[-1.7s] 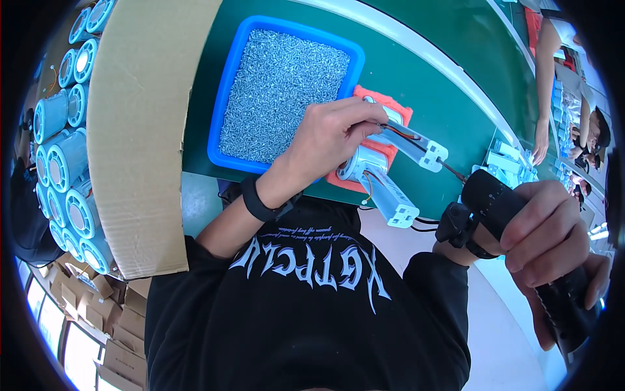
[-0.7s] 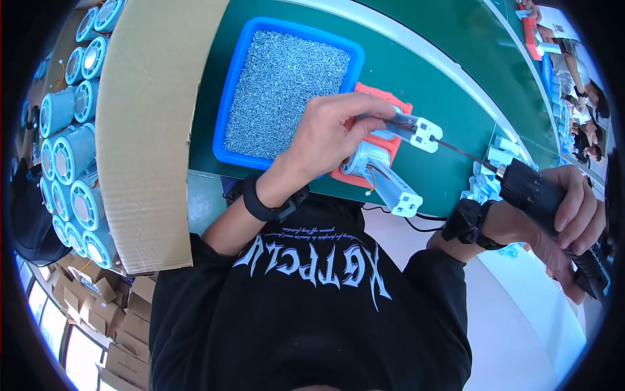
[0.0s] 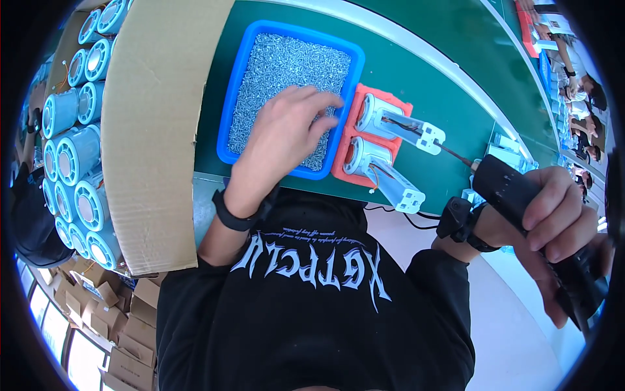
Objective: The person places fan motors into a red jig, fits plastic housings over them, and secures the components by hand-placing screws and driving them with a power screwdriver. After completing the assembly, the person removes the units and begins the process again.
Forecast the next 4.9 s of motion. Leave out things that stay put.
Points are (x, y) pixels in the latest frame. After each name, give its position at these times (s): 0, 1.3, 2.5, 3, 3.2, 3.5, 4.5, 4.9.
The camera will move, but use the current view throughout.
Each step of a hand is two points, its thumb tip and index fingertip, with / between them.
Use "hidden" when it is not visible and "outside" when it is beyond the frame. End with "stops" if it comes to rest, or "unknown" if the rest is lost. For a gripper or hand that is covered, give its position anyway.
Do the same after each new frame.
black power screwdriver: (537, 223) (531, 201) (530, 189) (553, 198) (552, 201) (552, 204) (527, 222) (514, 220)
left hand: (330, 123)/(337, 114) (331, 104)/(332, 96) (371, 116)/(377, 104) (375, 123)/(383, 113) (379, 128)/(388, 118) (385, 131)/(397, 115) (374, 138)/(391, 112) (370, 141)/(387, 118)
right hand: (536, 337)/(584, 276) (535, 327)/(580, 248) (542, 310)/(566, 226) (576, 285)/(597, 228) (577, 288)/(582, 230) (574, 297)/(579, 237) (543, 322)/(582, 267) (536, 289)/(577, 258)

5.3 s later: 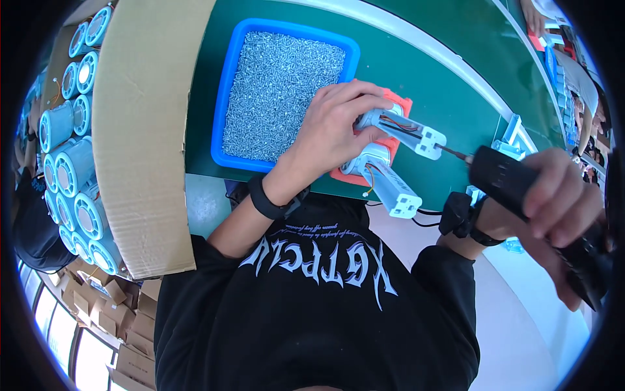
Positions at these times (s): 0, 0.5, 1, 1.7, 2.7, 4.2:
black power screwdriver: (539, 207) (462, 119) (409, 115) (433, 124) (439, 120) (439, 120)
pair of assembled light blue fans: (390, 154) (390, 154) (377, 75) outside hidden hidden
light blue fan motor: hidden hidden hidden hidden (105, 155) (99, 170)
light blue fan motor: hidden hidden hidden hidden (41, 154) (40, 138)
left hand: (372, 133)/(387, 107) (359, 160)/(380, 135) (380, 113)/(374, 71) outside (337, 243)/(337, 202) (58, 119)/(49, 85)

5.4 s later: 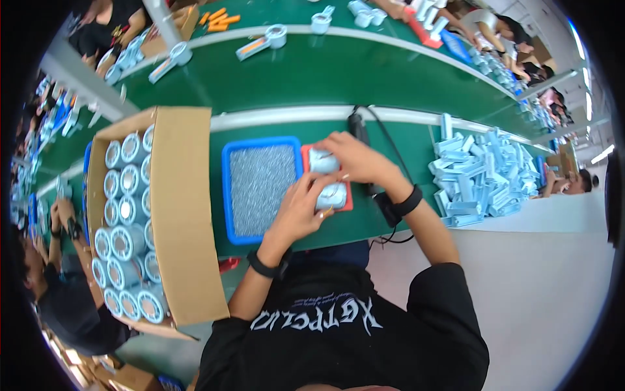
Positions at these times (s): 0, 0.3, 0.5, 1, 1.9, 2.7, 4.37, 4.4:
light blue plastic handle housing: hidden hidden hidden hidden hidden (385, 173) (405, 166) (405, 166)
left hand: (330, 211)/(336, 179) (330, 212)/(331, 181) (327, 210)/(328, 179) (322, 202)/(321, 179) (324, 208)/(322, 182) (328, 172)/(327, 158) (345, 159)/(347, 152) (345, 158)/(347, 151)
right hand: (328, 177)/(318, 146) (327, 176)/(314, 150) (328, 175)/(313, 148) (398, 153)/(410, 123) (417, 172)/(423, 161) (373, 177)/(382, 163) (393, 172)/(399, 164) (392, 172)/(399, 164)

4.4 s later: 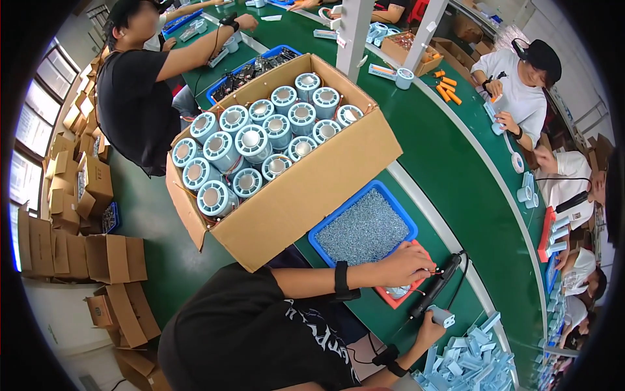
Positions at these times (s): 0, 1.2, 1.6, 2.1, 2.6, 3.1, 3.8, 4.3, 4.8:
light blue plastic handle housing: (441, 317) (447, 274) (459, 272) (454, 279) (453, 281) (436, 274) (431, 262) stops
left hand: (426, 275)/(431, 271) (423, 276)/(427, 271) (425, 272)/(429, 269) (423, 275)/(427, 271) (417, 277)/(419, 273) (407, 276)/(425, 254) (405, 271)/(418, 251) stops
right hand: (431, 311)/(439, 311) (432, 279)/(449, 265) (445, 281)/(460, 266) (439, 288)/(455, 273) (428, 286)/(444, 274) (417, 279)/(429, 265) (417, 272)/(428, 258) stops

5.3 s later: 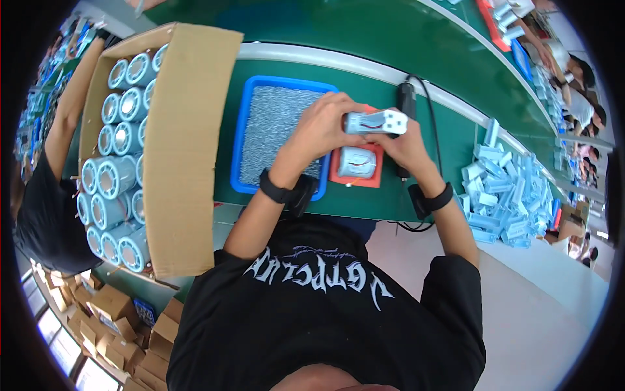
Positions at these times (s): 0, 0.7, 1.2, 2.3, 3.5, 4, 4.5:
light blue plastic handle housing: hidden hidden (483, 132) (443, 164) (373, 167) (362, 156) (365, 165)
left hand: (359, 140)/(357, 110) (347, 189)/(357, 158) (345, 171)/(354, 161) (361, 161)/(363, 155) (346, 177)/(351, 146) stops
right hand: (366, 134)/(371, 112) (479, 161)/(483, 148) (470, 143)/(482, 129) (445, 170)/(448, 134) (360, 176)/(364, 157) (362, 171)/(363, 149) (367, 169)/(372, 143)

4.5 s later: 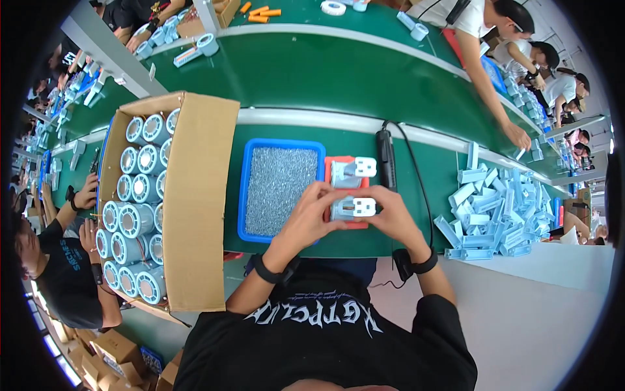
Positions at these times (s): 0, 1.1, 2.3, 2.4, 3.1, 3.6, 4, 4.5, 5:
black power screwdriver: (387, 168) (541, 244) (497, 212) (492, 206) (492, 205) (455, 227) (447, 219) (448, 214) (460, 216)
left hand: (344, 223)/(343, 196) (323, 213)/(328, 208) (348, 207)/(351, 202) (348, 207)/(350, 202) (347, 209)/(351, 206) (301, 216)/(304, 210) (305, 205)/(306, 200) (344, 206)/(347, 201) (343, 207)/(345, 198)
right hand: (360, 211)/(363, 188) (555, 294)/(582, 213) (542, 272)/(557, 175) (532, 268)/(546, 170) (527, 263)/(527, 166) (487, 304)/(486, 202) (492, 293)/(473, 191) (498, 276)/(463, 190) (505, 270)/(480, 218)

